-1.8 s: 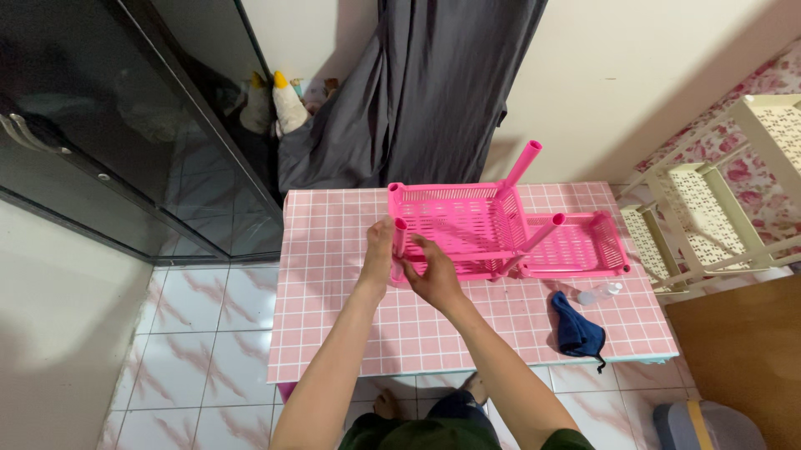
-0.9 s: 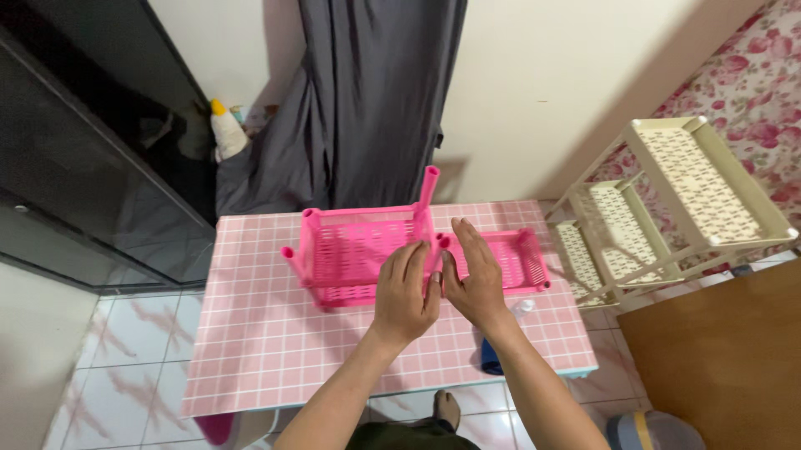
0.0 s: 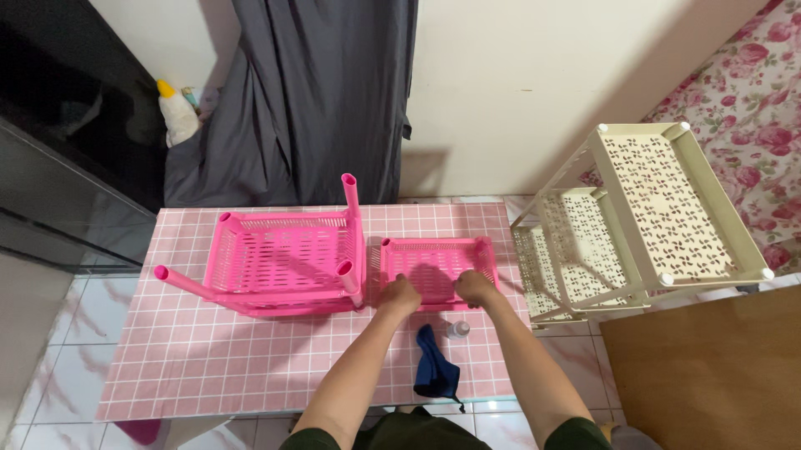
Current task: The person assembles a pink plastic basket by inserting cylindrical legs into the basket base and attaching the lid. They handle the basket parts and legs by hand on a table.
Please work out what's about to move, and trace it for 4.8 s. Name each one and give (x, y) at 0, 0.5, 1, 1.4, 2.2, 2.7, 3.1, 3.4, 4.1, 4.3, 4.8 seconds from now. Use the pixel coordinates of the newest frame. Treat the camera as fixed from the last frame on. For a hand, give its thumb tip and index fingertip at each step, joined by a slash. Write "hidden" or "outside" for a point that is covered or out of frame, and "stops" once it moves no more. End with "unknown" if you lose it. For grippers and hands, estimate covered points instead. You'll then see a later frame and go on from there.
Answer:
pink cylindrical plastic leg: hidden hidden (438, 244) (424, 232) (179, 204) (191, 190) (205, 191) (200, 196) stops
left hand: (411, 292)/(399, 279) (416, 281)/(403, 264) (436, 247)/(414, 218) (430, 255)/(414, 225) (133, 220)/(160, 205) (164, 195)/(184, 198) (179, 192)/(200, 202) (183, 188)/(205, 207) (178, 184)/(192, 211) (182, 185)/(195, 211) (179, 184)/(205, 210)
right hand: (457, 282)/(462, 292) (451, 279)/(454, 281) (448, 276)/(451, 270) (429, 266)/(431, 258) (192, 232)/(195, 207) (193, 213)/(198, 201) (209, 212)/(214, 204) (203, 215)/(208, 203) (199, 217)/(206, 206) (202, 219)/(209, 209) (207, 220)/(217, 201)

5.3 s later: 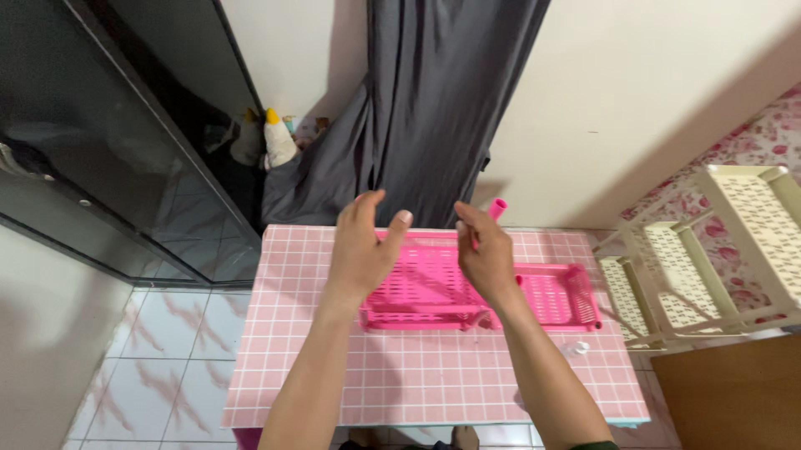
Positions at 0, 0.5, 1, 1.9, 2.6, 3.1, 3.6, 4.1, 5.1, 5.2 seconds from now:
pink slotted basket tray: (541, 296) (541, 296) (540, 297) (621, 297) (477, 397) (515, 404) (503, 391) stops
left hand: (404, 219)/(380, 195) (563, 316)/(550, 305) (505, 305)/(477, 289) (564, 323)/(531, 307) (394, 397)/(409, 385) (428, 411)/(440, 392) (419, 395)/(429, 376) (419, 399)/(431, 385) stops
right hand: (461, 224)/(459, 205) (593, 257)/(588, 245) (588, 308)/(593, 307) (686, 326)/(705, 315) (480, 370)/(486, 361) (496, 345)/(501, 346) (508, 369)/(510, 365) (526, 344)/(530, 343) (519, 366)/(526, 360) (519, 365)/(525, 361)

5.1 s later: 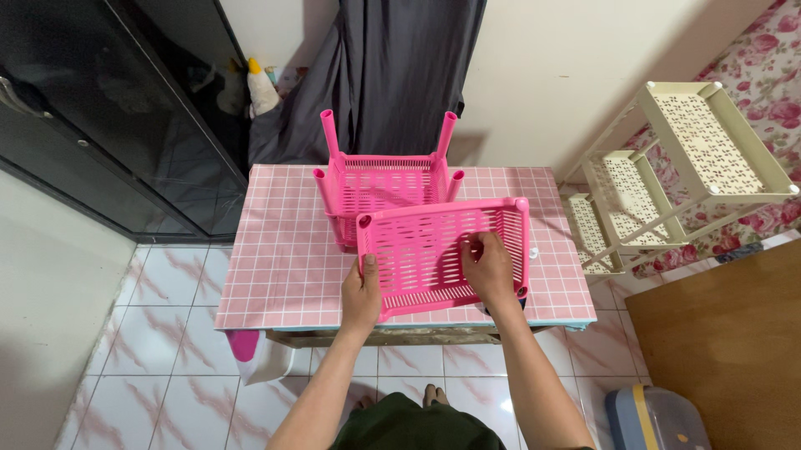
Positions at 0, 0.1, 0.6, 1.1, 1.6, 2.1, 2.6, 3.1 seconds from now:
pink slotted basket tray: (443, 256) (444, 255) (442, 254) (453, 259) (436, 251) (441, 250) (434, 300) (416, 305)
left hand: (370, 257)/(385, 256) (371, 258)/(386, 257) (371, 254)/(384, 253) (382, 261)/(393, 254) (369, 255)/(380, 254) (377, 266)/(369, 235) (389, 329)/(403, 324) (356, 322)/(374, 298)
right hand: (464, 244)/(471, 240) (464, 244)/(470, 242) (470, 246)/(475, 244) (440, 245)/(447, 239) (461, 259)/(467, 252) (459, 257)/(458, 250) (493, 265)/(477, 260) (471, 295)/(471, 298)

